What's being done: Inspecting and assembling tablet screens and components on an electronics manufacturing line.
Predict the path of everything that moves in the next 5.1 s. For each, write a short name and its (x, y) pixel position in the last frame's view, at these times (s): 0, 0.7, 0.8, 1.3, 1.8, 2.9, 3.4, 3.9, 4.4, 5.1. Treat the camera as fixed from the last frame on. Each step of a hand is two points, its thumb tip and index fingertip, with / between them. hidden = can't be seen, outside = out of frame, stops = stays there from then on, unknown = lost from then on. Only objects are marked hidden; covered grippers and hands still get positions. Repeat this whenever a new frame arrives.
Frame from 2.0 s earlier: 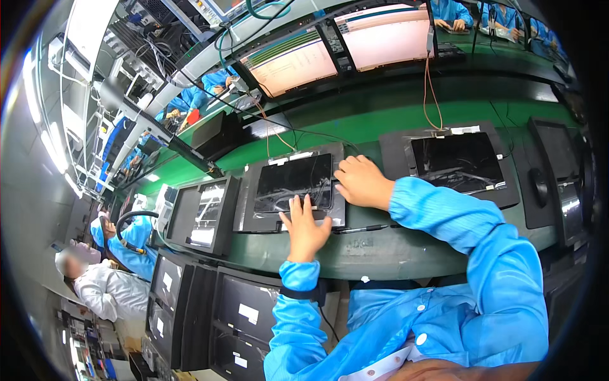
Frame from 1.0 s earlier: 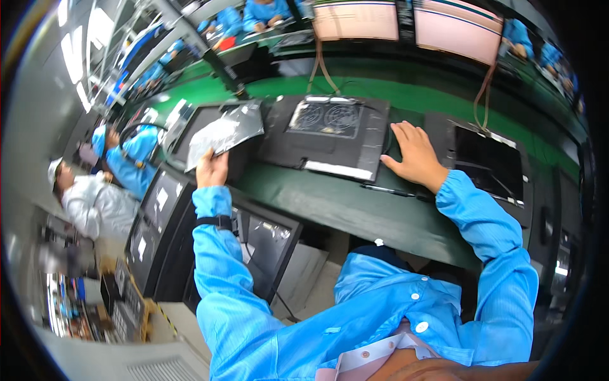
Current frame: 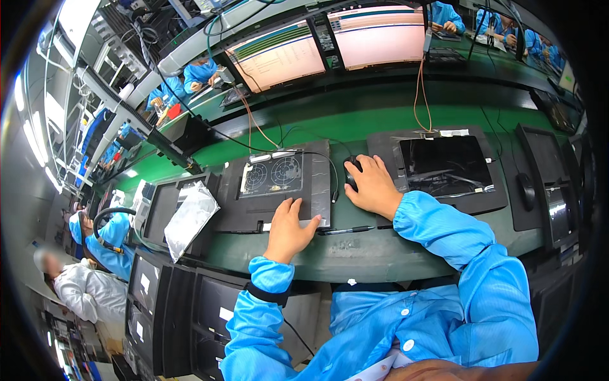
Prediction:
film-wrapped tablet: (559, 211) (559, 211) (559, 211) (564, 206) (567, 189) (264, 254) (270, 253) (280, 204) (274, 183) (286, 172)
thin black cable with plug: (335, 176) hidden hidden hidden hidden (315, 229) (325, 224) (343, 155) (338, 162) (338, 162)
left hand: (317, 217)/(298, 201) (305, 221)/(290, 202) (302, 223)/(285, 205) (299, 218)/(281, 202) (342, 241)/(332, 217) (265, 280)/(267, 263) (270, 278)/(269, 262) (282, 210)/(288, 205) (276, 219)/(278, 216) (296, 210)/(262, 202)
right hand: (349, 186)/(349, 163) (370, 176)/(371, 155) (441, 160)/(445, 154) (539, 213)/(542, 186) (574, 136)/(570, 149) (318, 237)/(311, 227) (322, 241)/(318, 233) (325, 228)/(324, 193) (317, 209)/(314, 181) (315, 210)/(314, 184)

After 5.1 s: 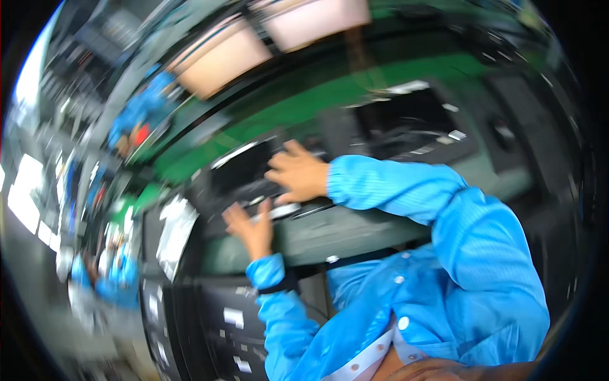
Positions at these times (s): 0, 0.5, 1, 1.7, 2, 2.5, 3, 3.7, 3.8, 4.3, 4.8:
film-wrapped tablet: (176, 234) (176, 234) (176, 234) (176, 234) (175, 236) (214, 302) (222, 310) stops
film-wrapped tablet: hidden (471, 49) (471, 49) (471, 49) (471, 49) (471, 49) (471, 49) (471, 49) (463, 42) (448, 45) (434, 34)
film-wrapped tablet: hidden (501, 41) (501, 41) (501, 41) (501, 41) (501, 41) (501, 41) (501, 41) (491, 31) (478, 29) (472, 18)
black foam tray: (533, 119) (528, 116) (318, 298) (227, 341) (230, 336) (228, 348) (229, 330) stops
flat black foam carrier: hidden (486, 47) (486, 47) (486, 47) (486, 47) (486, 47) (486, 47) (459, 55) (457, 52) (448, 52) (443, 50)
left hand: (267, 204)/(234, 204) (287, 228)/(283, 215) (401, 362)/(404, 307) (268, 342)/(284, 323) (274, 338)/(289, 312) (275, 321)/(286, 296) (260, 329)/(281, 309) (360, 236)/(360, 239) (350, 242)/(351, 242) (347, 241)/(347, 247) (346, 244)/(347, 250)
right hand: (281, 200)/(273, 175) (532, 161)/(535, 147) (536, 282)/(531, 263) (207, 231)/(213, 213) (186, 205)/(191, 207) (242, 314)/(240, 299) (252, 304)/(277, 291) (484, 54)/(486, 66) (484, 49)/(487, 59) (477, 51)/(481, 63) (466, 46)/(465, 48)

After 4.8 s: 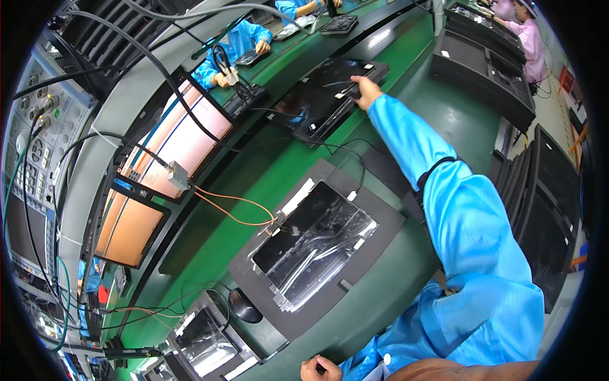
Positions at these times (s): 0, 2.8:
film-wrapped tablet: (306, 107) (438, 118)
flat black foam carrier: (328, 97) (479, 187)
left hand: (318, 356)/(321, 360) (326, 339)/(323, 341)

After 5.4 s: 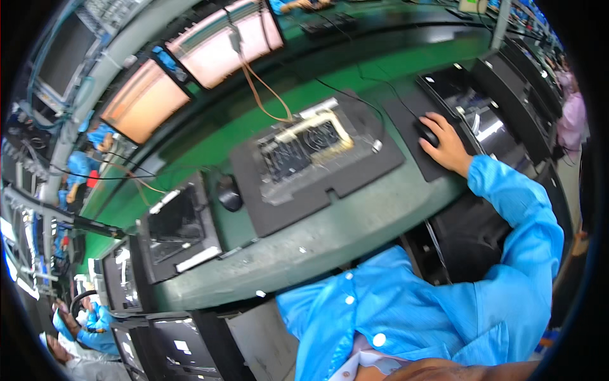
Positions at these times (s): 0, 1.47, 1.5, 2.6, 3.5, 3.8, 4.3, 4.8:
film-wrapped tablet: (455, 90) (464, 65) (471, 68) (240, 252) (210, 242) (214, 243) (288, 185) (317, 148)
black cable with white plug: (379, 119) (379, 119) (379, 119) (363, 152) (247, 240) (256, 239) (371, 174) (359, 116)
left hand: outside (292, 303)/(300, 285) (304, 281)/(313, 262) (239, 264)/(247, 249) (217, 265)/(218, 243) (225, 265)/(227, 244) (305, 191)/(312, 184) (351, 163)/(351, 170)
right hand: (424, 142)/(423, 119) (475, 72)/(475, 66) (484, 68)/(484, 61) (377, 157)/(373, 153) (271, 231)/(263, 220) (280, 229)/(275, 219) (341, 132)/(341, 137) (341, 100)/(341, 103)

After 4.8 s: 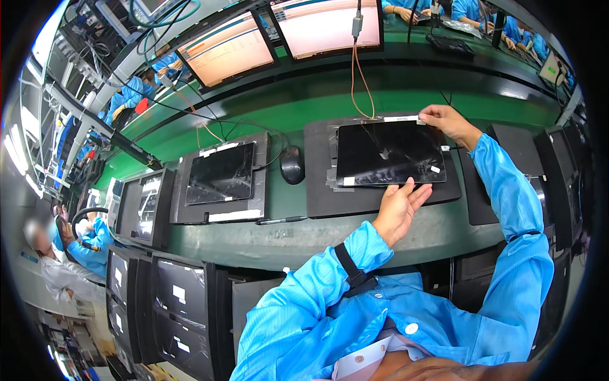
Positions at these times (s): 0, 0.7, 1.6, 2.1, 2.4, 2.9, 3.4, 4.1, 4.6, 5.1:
film-wrapped tablet: (181, 291) (181, 291) (181, 291) (181, 291) (181, 291) (181, 291) (181, 291) (185, 291) (198, 307) (91, 297)
film-wrapped tablet: (186, 347) (186, 347) (186, 347) (186, 347) (186, 347) (186, 347) (186, 347) (187, 346) (193, 360) (101, 351)
black foam tray: (187, 319) (187, 319) (187, 319) (187, 319) (187, 319) (187, 319) (187, 319) (191, 320) (200, 332) (105, 325)
black pen: (282, 220) (282, 220) (221, 259) (186, 274) (173, 295) (175, 319) (218, 218) (267, 221) stops
left hand: (414, 178)/(410, 184) (381, 209)/(355, 172) (229, 340)/(199, 334) (234, 339)/(203, 332) (234, 339)/(204, 332) (232, 337)/(207, 331) (210, 364)/(197, 358) (188, 373)/(196, 359) (204, 379)/(205, 372) (107, 373)/(111, 363)
right hand: (421, 117)/(419, 119) (433, 184)/(413, 160) (212, 276)/(207, 270) (185, 290)/(189, 289) (174, 309)/(174, 307) (179, 331)/(181, 329) (231, 232)/(236, 221) (213, 257)/(215, 258) (239, 284)/(241, 287) (97, 253)/(107, 265)

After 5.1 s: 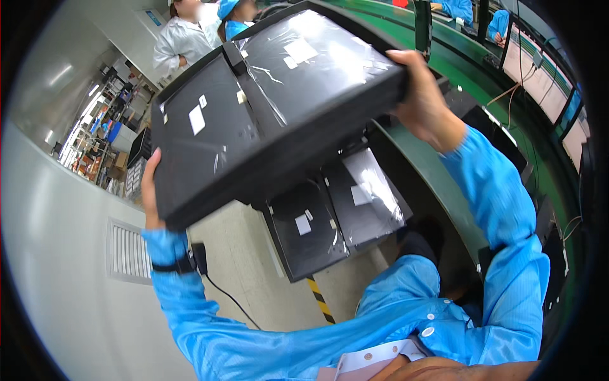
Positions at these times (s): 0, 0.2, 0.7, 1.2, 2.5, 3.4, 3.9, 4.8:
film-wrapped tablet: (309, 62) (293, 63) (304, 53) (304, 53) (304, 53) (304, 53) (304, 53) hidden
film-wrapped tablet: (500, 141) (500, 141) (500, 141) (500, 141) (498, 131) (398, 81) (398, 81) (513, 142)
film-wrapped tablet: (205, 124) (223, 103) (229, 88) (229, 88) (229, 88) (229, 88) (229, 88) hidden
black foam tray: (262, 105) (262, 91) (264, 75) (264, 75) (264, 75) (264, 75) (264, 75) hidden
left hand: (157, 148)/(178, 144) (180, 123)/(192, 122) (259, 239)/(247, 232) (422, 253)/(431, 250) (482, 124)/(481, 121) (373, 72)/(368, 68) (367, 72)/(362, 67) (493, 251)/(500, 243)
right hand: (395, 49)/(367, 68) (340, 52)/(333, 67) (399, 229)/(406, 192) (422, 247)/(423, 222) (547, 172)/(555, 153) (517, 203)/(528, 196) (516, 202)/(528, 196) unknown

